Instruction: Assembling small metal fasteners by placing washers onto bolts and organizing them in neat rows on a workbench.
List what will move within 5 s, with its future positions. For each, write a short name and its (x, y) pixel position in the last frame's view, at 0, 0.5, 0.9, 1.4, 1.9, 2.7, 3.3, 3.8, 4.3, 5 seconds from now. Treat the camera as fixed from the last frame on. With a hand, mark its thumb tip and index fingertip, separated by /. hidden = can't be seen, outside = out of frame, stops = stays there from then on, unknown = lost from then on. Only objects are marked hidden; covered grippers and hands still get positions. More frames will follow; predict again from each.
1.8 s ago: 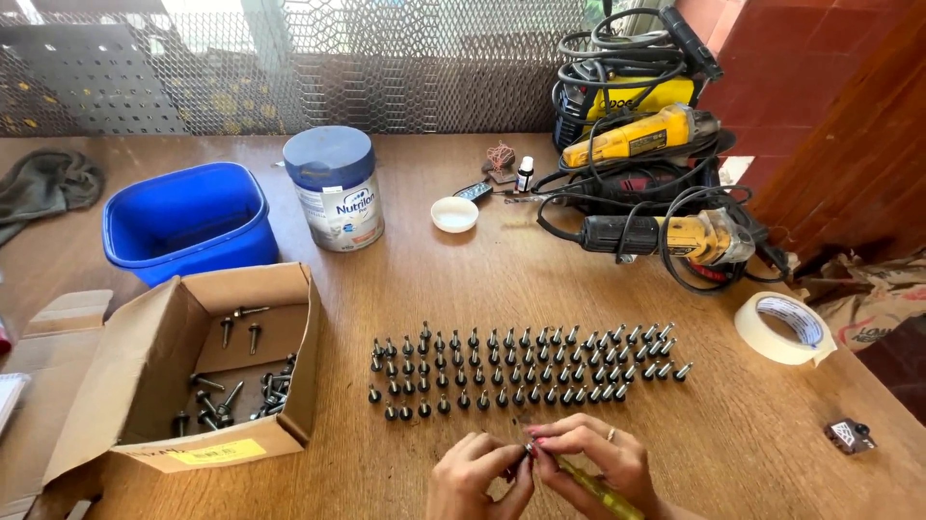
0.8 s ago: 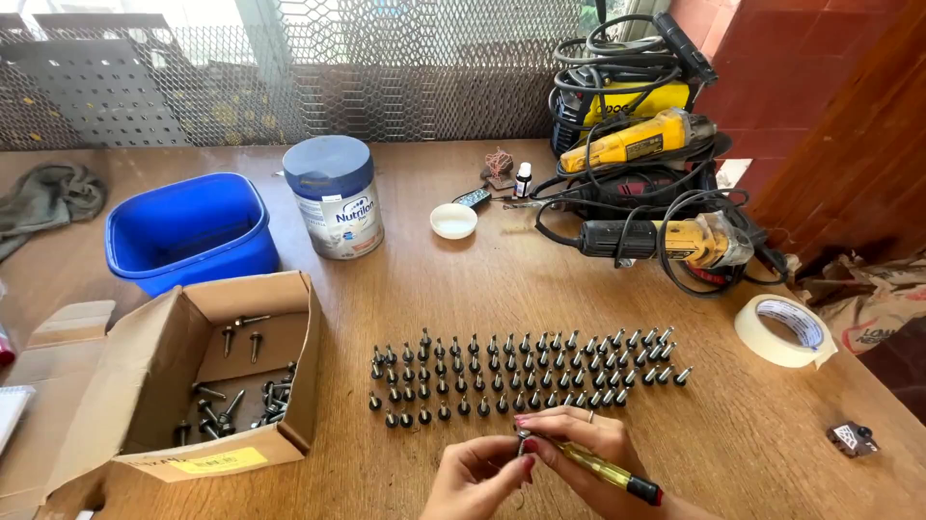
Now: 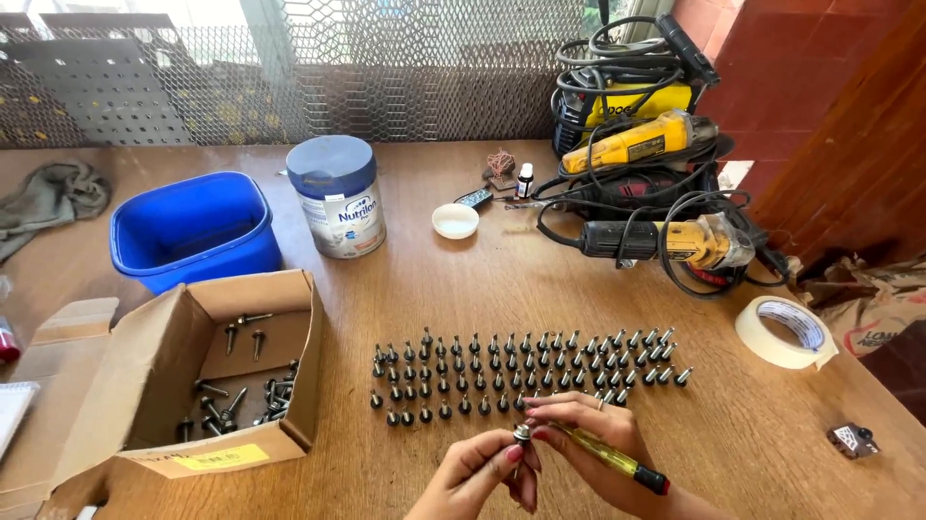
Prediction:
yellow-handled screwdriver: (602, 452) (616, 464) (598, 480) (598, 480) (604, 478) (601, 479) (594, 483) (606, 480) stops
metal bolt with washer: (521, 439) (506, 425) (516, 435) stops
left hand: (519, 449)/(538, 465) (505, 431)/(530, 440) (514, 441)/(535, 455) (525, 446)/(537, 464) (528, 449)/(541, 470) (529, 453)/(542, 467) (535, 461)/(534, 465) (527, 449)/(542, 477) (530, 454)/(541, 467) (531, 458)/(536, 467)
right hand: (536, 434)/(529, 420) (543, 438)/(556, 438) (535, 453)/(546, 455) (532, 454)/(543, 457) (534, 452)/(548, 456) (536, 452)/(557, 460) (533, 458)/(555, 463) (535, 453)/(555, 459) (537, 456)/(562, 463) (536, 459)/(561, 464)

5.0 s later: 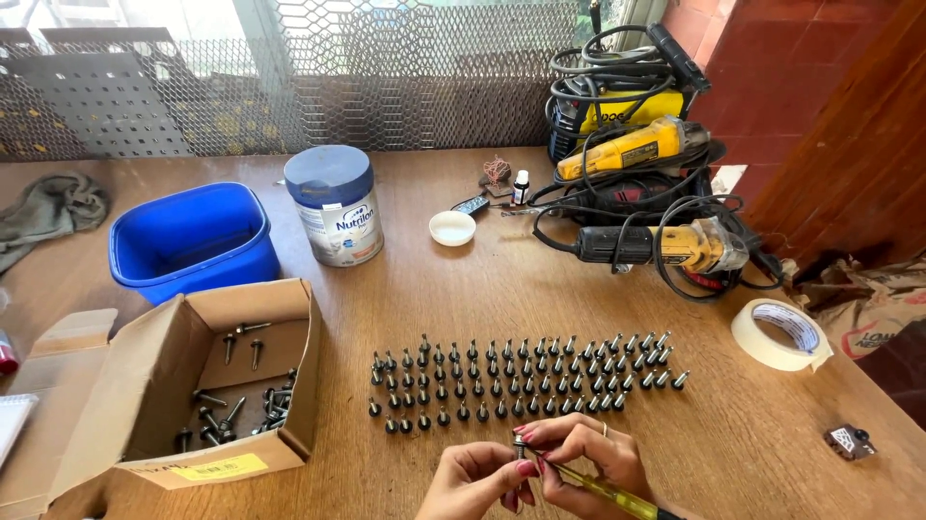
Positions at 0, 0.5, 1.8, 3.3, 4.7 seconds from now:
yellow-handled screwdriver: (605, 491) (596, 480) (607, 465) (636, 425) hidden
metal bolt with washer: (619, 402) (619, 402) (619, 402) (619, 397) (508, 424)
left hand: (531, 463)/(536, 473) (511, 448)/(528, 463) (527, 450)/(531, 445) (469, 445)/(463, 446) (511, 432)/(520, 423)
right hand: (536, 464)/(561, 469) (539, 447)/(549, 447) (546, 434)/(540, 433) (613, 398)/(618, 393) (532, 483)/(522, 453)

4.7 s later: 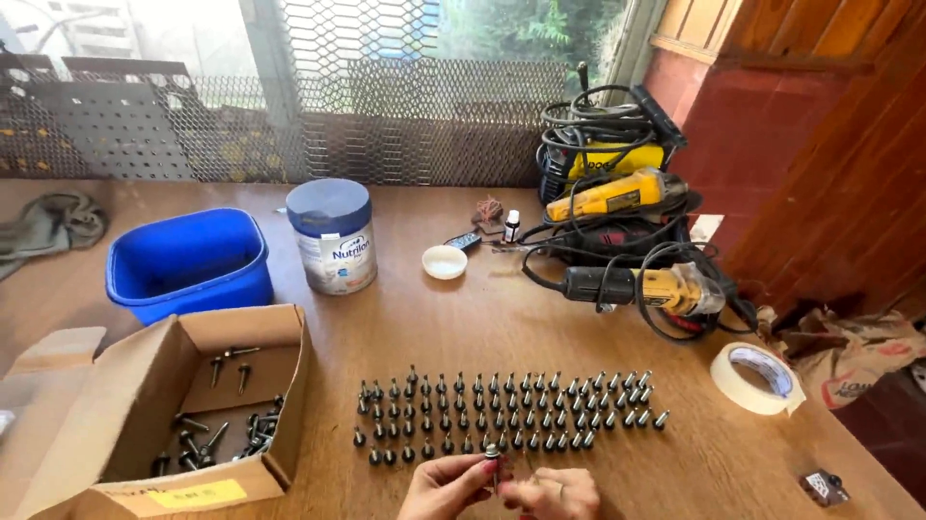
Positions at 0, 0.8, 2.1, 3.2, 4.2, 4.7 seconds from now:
metal bolt with washer: (492, 455) (492, 462) (504, 473) stops
left hand: (495, 465)/(504, 456) (491, 462)/(504, 467) (503, 475)/(517, 477) (508, 482)/(515, 481) stops
right hand: (514, 516)/(505, 485) (519, 478)/(521, 465) (515, 484)/(532, 494) (509, 487)/(522, 495) stops

